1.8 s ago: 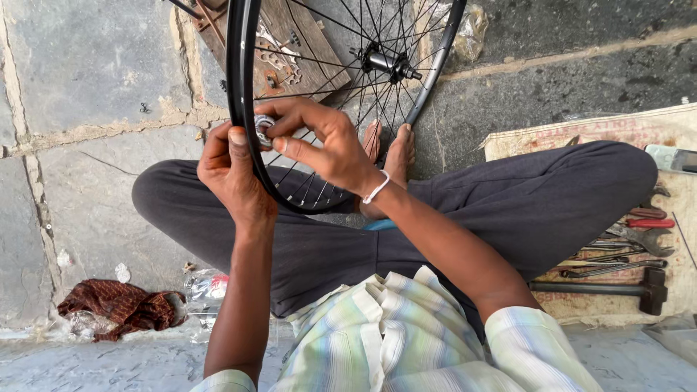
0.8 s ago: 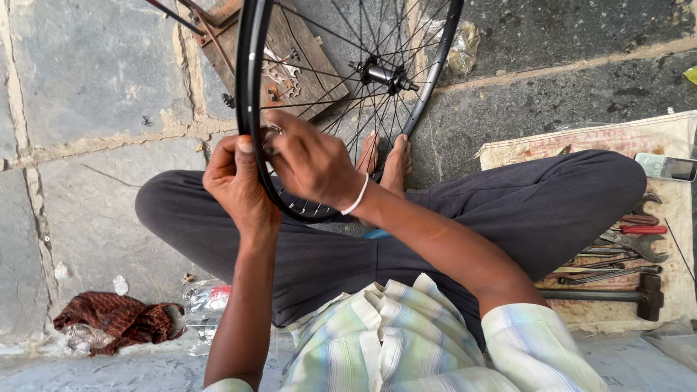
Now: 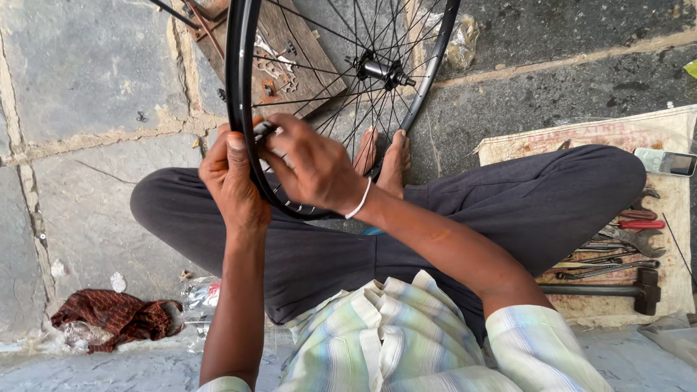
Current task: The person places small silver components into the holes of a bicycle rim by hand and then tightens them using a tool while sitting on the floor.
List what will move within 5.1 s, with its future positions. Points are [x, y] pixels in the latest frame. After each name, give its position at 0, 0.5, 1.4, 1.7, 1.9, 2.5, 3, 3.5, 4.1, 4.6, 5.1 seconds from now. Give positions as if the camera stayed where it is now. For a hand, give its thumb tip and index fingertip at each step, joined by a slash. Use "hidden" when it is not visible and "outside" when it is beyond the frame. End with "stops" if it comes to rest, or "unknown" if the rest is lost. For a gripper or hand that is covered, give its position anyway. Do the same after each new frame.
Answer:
black spoked bicycle wheel: [378, 70] [378, 72] [379, 73] [382, 73] [385, 71] [366, 83] [352, 71] [344, 71] [346, 70] [350, 68] [355, 73]
round silver spoke wrench: [262, 131] [267, 140] [265, 143] [271, 138] [274, 142] [314, 134] [261, 157] [260, 157] [275, 154] [275, 161] [268, 166]
left hand: [241, 138]/[259, 130] [237, 139]/[249, 131] [234, 140]/[249, 142] [243, 142]/[260, 131] [244, 141]/[255, 142] [234, 131]/[263, 143] [233, 156]/[250, 162] [234, 157]/[249, 157] [244, 160]/[257, 149] [243, 162]/[255, 154] [244, 160]/[261, 153]
right hand: [265, 150]/[275, 134] [263, 147]/[272, 135] [269, 144]/[275, 132] [270, 149]/[278, 134] [270, 146]/[276, 129] [302, 152]/[313, 127] [277, 172]/[269, 160] [264, 166]/[261, 143] [271, 161]/[264, 134] [276, 165]/[263, 134] [272, 169]/[267, 156]

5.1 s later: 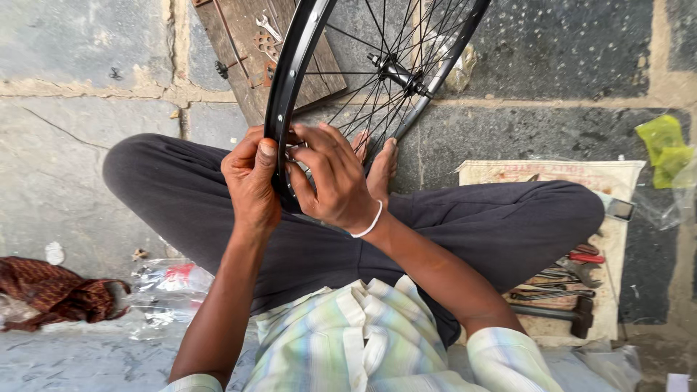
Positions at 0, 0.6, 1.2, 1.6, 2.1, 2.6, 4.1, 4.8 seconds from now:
black spoked bicycle wheel: [397, 74] [402, 76] [399, 70] [400, 71] [406, 70] [407, 73] stops
round silver spoke wrench: [293, 149] [292, 144] [299, 136] [296, 135] [295, 137] [299, 141] [296, 136] [313, 119]
left hand: [269, 139]/[283, 135] [267, 138]/[261, 125] [264, 135]/[272, 127] [262, 136]/[270, 129] [262, 138]/[272, 150] [272, 143]/[286, 136] [271, 135]/[273, 139] [261, 127]/[278, 139]
right hand: [293, 153]/[298, 139] [291, 154]/[285, 126] [300, 155]/[307, 134] [295, 161]/[298, 118] [287, 157]/[275, 128] [300, 156]/[306, 143] [296, 155]/[291, 122] [302, 136]/[305, 106]

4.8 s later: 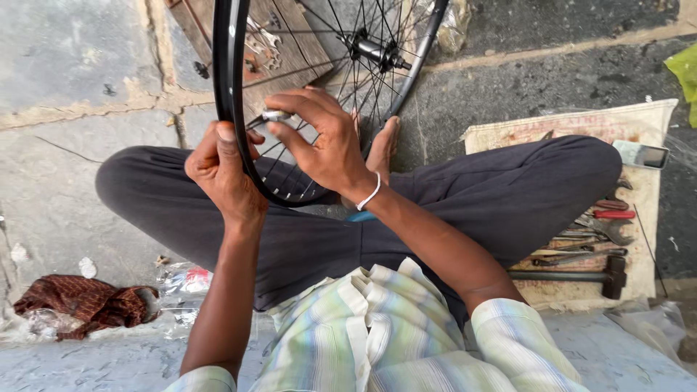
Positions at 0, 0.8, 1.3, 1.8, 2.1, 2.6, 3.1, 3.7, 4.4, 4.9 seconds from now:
round silver spoke wrench: [276, 114] [253, 132] [266, 134] [254, 132] [262, 131] [259, 126] [254, 124] [255, 122] [259, 122] [258, 129]
left hand: [221, 130]/[247, 139] [226, 126]/[236, 125] [239, 125]/[247, 118] [224, 120]/[241, 122] [231, 126]/[240, 120] [230, 126]/[243, 128] [228, 127]/[236, 115] [229, 128]/[245, 127] [229, 124]/[239, 120] [200, 118]/[226, 121]
right hand: [266, 133]/[264, 101] [267, 148]/[263, 125] [257, 133]/[262, 121] [257, 140]/[263, 127] [257, 132]/[264, 112] [265, 124]/[268, 112] [271, 140]/[269, 121] [263, 142]/[256, 110] [267, 137]/[257, 114] [267, 135]/[266, 113]

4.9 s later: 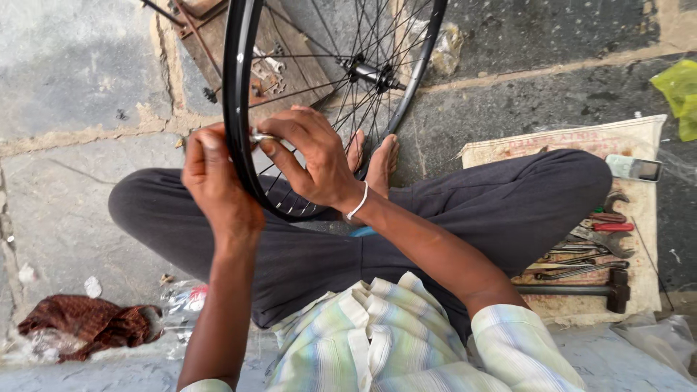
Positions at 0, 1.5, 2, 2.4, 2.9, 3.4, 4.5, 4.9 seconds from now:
black spoked bicycle wheel: [369, 73] [357, 66] [358, 64] [358, 66] [360, 65] [364, 65] stops
round silver spoke wrench: [261, 137] [267, 146] [272, 146] [278, 138] [265, 145] [265, 150] [267, 148] [267, 154]
left hand: [207, 126]/[232, 129] [241, 155]/[244, 147] [249, 155]/[249, 134] [246, 155]/[249, 141] [239, 153]/[249, 156] [242, 156]/[260, 160] [237, 154]/[255, 163] [238, 154]/[253, 149]
right hand: [270, 143]/[269, 122] [264, 164]/[255, 143] [280, 152]/[270, 138] [277, 160]/[281, 135] [270, 169]/[268, 147] [269, 159]/[254, 128] [271, 167]/[264, 136] [270, 156]/[275, 146]

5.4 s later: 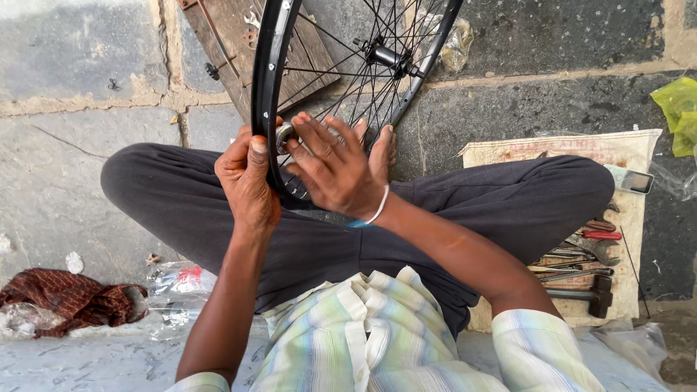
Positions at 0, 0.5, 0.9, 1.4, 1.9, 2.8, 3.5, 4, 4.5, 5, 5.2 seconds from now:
black spoked bicycle wheel: [388, 57] [395, 51] [389, 52] [391, 56] [391, 54] [377, 85] [358, 89] [368, 54] [404, 25] [410, 52] [404, 52]
round silver spoke wrench: [286, 136] [291, 130] [282, 135] [287, 143] [291, 134] [323, 130] [331, 131] [303, 113] [288, 90] [286, 108] [279, 102]
left hand: [264, 141]/[276, 129] [263, 141]/[275, 132] [257, 139]/[265, 136] [262, 138]/[272, 137] [266, 142]/[276, 138] [359, 261]/[382, 234] [417, 242]/[425, 232] [233, 113]/[234, 92] [254, 90]/[261, 82] [256, 103]/[268, 97] [253, 108]/[269, 97]
right hand: [288, 159]/[292, 135] [295, 149]/[287, 133] [285, 139]/[284, 124] [296, 145]/[291, 126] [292, 160]/[289, 120] [314, 142]/[320, 128] [317, 139]/[325, 122] [306, 135]/[313, 115] [293, 104]/[285, 62] [285, 113]/[294, 93] [276, 120]/[291, 104]

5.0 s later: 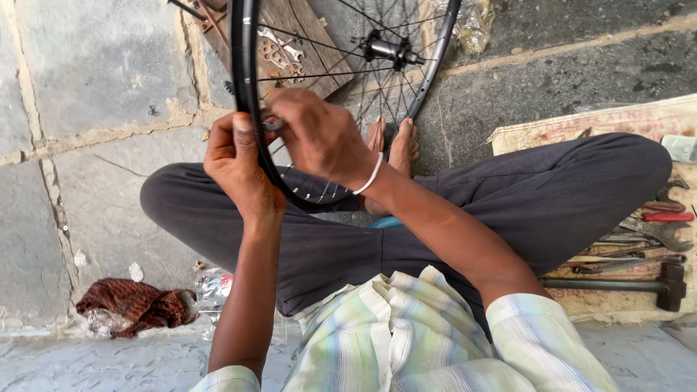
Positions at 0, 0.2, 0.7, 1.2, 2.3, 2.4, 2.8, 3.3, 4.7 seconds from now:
black spoked bicycle wheel: [387, 50] [380, 51] [383, 56] [383, 56] [377, 51] [376, 52] [376, 51] [379, 60] [372, 55]
left hand: [239, 119]/[254, 112] [237, 124]/[255, 112] [246, 122]/[258, 115] [256, 124]/[269, 122] [248, 122]/[256, 115] [248, 121]/[262, 117] [245, 120]/[258, 116] [250, 125]/[265, 118] [246, 124]/[249, 110]
right hand: [272, 125]/[275, 106] [264, 132]/[272, 117] [271, 130]/[277, 116] [286, 132]/[283, 113] [272, 118]/[274, 105] [275, 130]/[272, 111] [281, 120]/[279, 105] [279, 138]/[272, 107] [282, 118]/[281, 92]

